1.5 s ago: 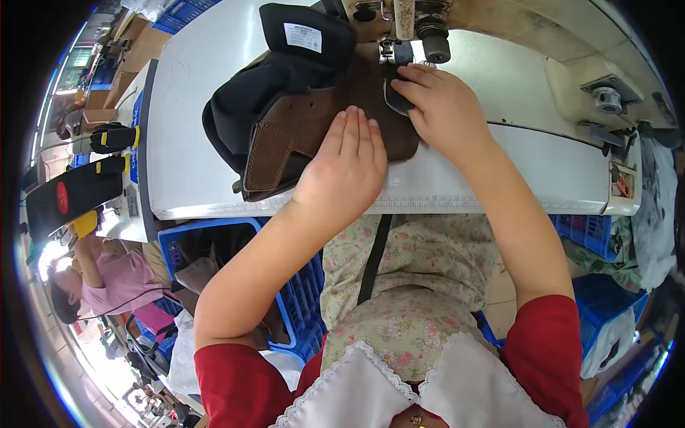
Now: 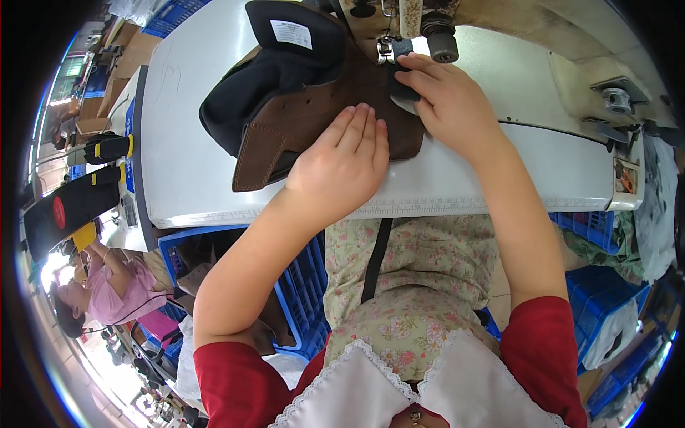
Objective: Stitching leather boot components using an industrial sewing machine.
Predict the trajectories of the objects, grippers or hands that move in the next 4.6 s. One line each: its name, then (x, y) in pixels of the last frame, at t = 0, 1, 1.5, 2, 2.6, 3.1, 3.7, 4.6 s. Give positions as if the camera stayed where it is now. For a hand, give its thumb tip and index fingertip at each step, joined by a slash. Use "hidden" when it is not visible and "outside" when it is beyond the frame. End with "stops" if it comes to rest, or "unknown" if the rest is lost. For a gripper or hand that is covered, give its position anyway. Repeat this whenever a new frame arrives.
brown leather boot upper: (308, 102) (309, 99) (310, 98) (311, 98) (308, 97) (308, 96) (310, 85) (305, 74)
right hand: (422, 94)/(405, 77) (427, 95)/(408, 79) (432, 96)/(411, 75) (417, 97)/(409, 75) (420, 94)/(409, 78) (423, 92)/(404, 77) (424, 82)/(405, 62) (419, 69)/(406, 55)

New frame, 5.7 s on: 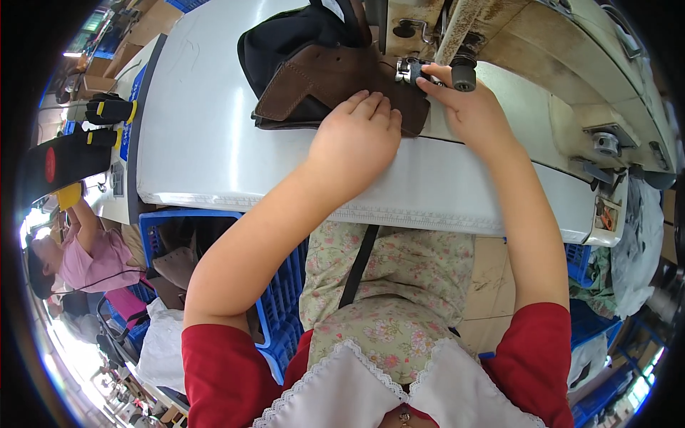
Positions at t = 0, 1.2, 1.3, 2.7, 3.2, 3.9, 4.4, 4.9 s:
brown leather boot upper: (326, 66) (334, 43) (335, 42) (342, 40) (344, 38) (350, 32) (351, 26) (347, 23)
left hand: (376, 134)/(390, 108) (354, 103)/(378, 88) (353, 101)/(377, 87) (384, 105)/(391, 90) (378, 104)/(395, 92) (373, 94)/(391, 84) stops

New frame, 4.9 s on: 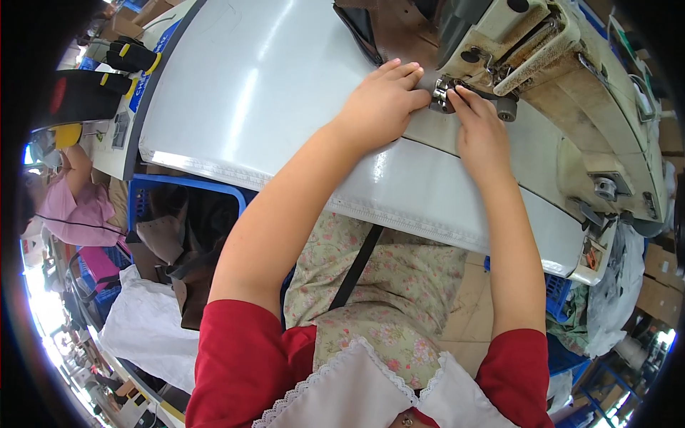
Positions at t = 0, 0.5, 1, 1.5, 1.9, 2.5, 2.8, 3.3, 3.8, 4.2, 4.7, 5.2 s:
brown leather boot upper: (398, 32) (400, 28) (401, 28) (399, 26) (394, 24) (392, 20) (383, 18) (381, 18) (359, 16) (357, 32) (350, 52) (359, 47)
orange-handled thread snips: (591, 257) (591, 257) (591, 257) (591, 257) (591, 257) (591, 257) (591, 257) (591, 257) (582, 249) (599, 258) (488, 190) (467, 89)
left hand: (409, 103)/(422, 98) (410, 106)/(426, 100) (409, 107)/(424, 101) (409, 108)/(424, 102) (408, 106)/(425, 98) (392, 97)/(420, 84) (385, 97)/(417, 82) (392, 96)/(414, 84) (382, 88)/(414, 74) (384, 103)/(408, 83) (389, 122)/(399, 102) (415, 118)/(423, 92)
right hand: (465, 120)/(453, 93) (468, 122)/(455, 95) (469, 120)/(456, 95) (469, 120)/(456, 96) (468, 119)/(454, 95) (639, 240)/(638, 233) (647, 224)/(637, 212) (668, 190)/(660, 188) (582, 253)/(587, 246) (600, 261)/(600, 256) (456, 182)/(469, 143) (445, 77)/(505, 53)

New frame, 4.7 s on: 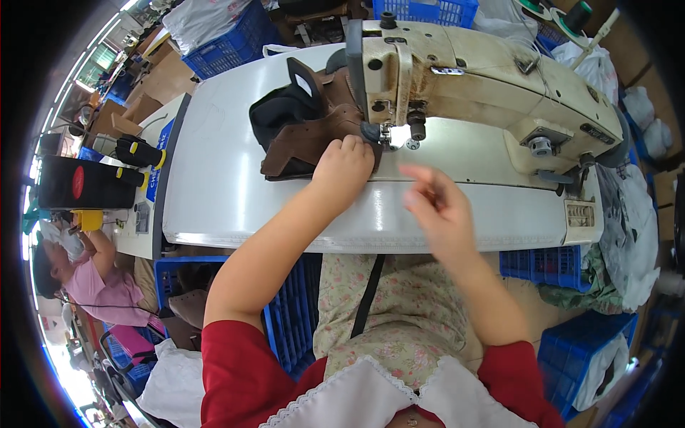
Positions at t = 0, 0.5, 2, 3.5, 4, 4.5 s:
orange-handled thread snips: (430, 195) (384, 131) (403, 169) (381, 141) (373, 130) (377, 137)
left hand: (357, 172)/(361, 154) (376, 163)/(376, 140) (346, 165)/(356, 144) (350, 165)/(353, 145) unknown
right hand: (406, 198)/(406, 166) (368, 128)/(405, 90) (395, 182)/(401, 161) (376, 147)/(381, 128) (372, 138)/(376, 122) (376, 145)/(379, 128)

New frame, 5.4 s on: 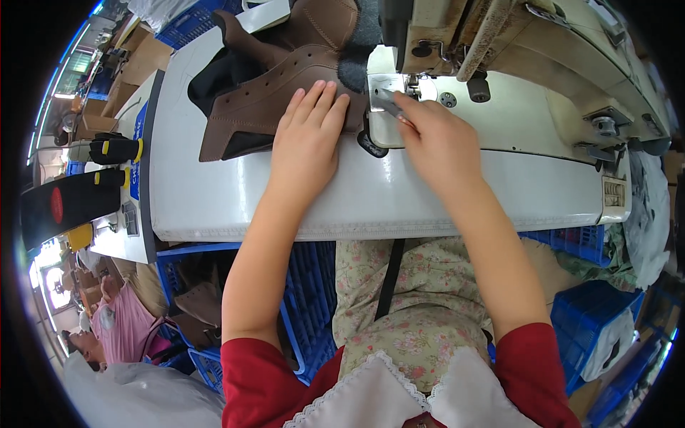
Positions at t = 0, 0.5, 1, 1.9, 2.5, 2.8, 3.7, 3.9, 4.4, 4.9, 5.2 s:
brown leather boot upper: (280, 83) (282, 84) (210, 97) (283, 275) (303, 280) (295, 284) (301, 291) (303, 293) (317, 288) (324, 288) (325, 289)
orange-handled thread snips: (394, 109) (374, 102) (422, 154) (341, 254) (398, 271) (322, 293) (327, 281) (342, 280) (395, 281) (378, 277) (358, 288)
left hand: (324, 131)/(342, 97) (319, 137)/(343, 99) (215, 162)/(214, 108) (187, 336)/(173, 281) (204, 335)/(192, 284) (201, 333)/(196, 288) (211, 341)/(201, 284) (212, 338)/(202, 282) (214, 335)/(204, 283) (214, 328)/(206, 293) (218, 331)/(210, 290)
right hand: (405, 122)/(399, 100) (390, 116)/(380, 99) (418, 166)/(418, 134) (309, 284)/(320, 243) (364, 299)/(367, 263) (326, 304)/(337, 283) (333, 294)/(330, 272) (347, 301)/(349, 278) (378, 307)/(381, 280) (404, 268)/(370, 262) (388, 282)/(351, 282)

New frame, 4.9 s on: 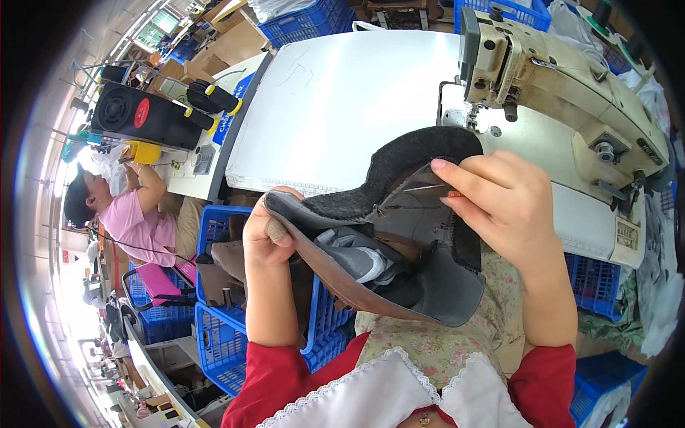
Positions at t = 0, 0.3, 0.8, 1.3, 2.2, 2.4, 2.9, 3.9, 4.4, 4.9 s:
brown leather boot upper: (383, 233) (383, 234) (385, 231) (384, 199) (402, 200) (402, 200) (403, 198) (414, 189) (411, 182) (411, 180)
orange-handled thread snips: (441, 192) (426, 198) (512, 190) (502, 200) (498, 203) (496, 202) (492, 214) (500, 217) (493, 218) (493, 215)
left hand: (275, 239)/(283, 207) (276, 242)/(288, 205) (278, 262)/(291, 215) (408, 285)/(423, 267) (413, 280)/(431, 265) (414, 280)/(432, 264) (416, 279)/(435, 262) (422, 265)/(429, 239) (416, 224)/(425, 212) (411, 211)/(412, 209)
right hand: (456, 198)/(442, 167) (444, 207)/(427, 181) (476, 198)/(488, 160) (470, 197)/(479, 198) (479, 190)/(486, 201) (479, 190)/(484, 200) (472, 198)/(473, 204) (466, 204)/(472, 201) (462, 206)/(466, 201) (459, 204)/(463, 198)

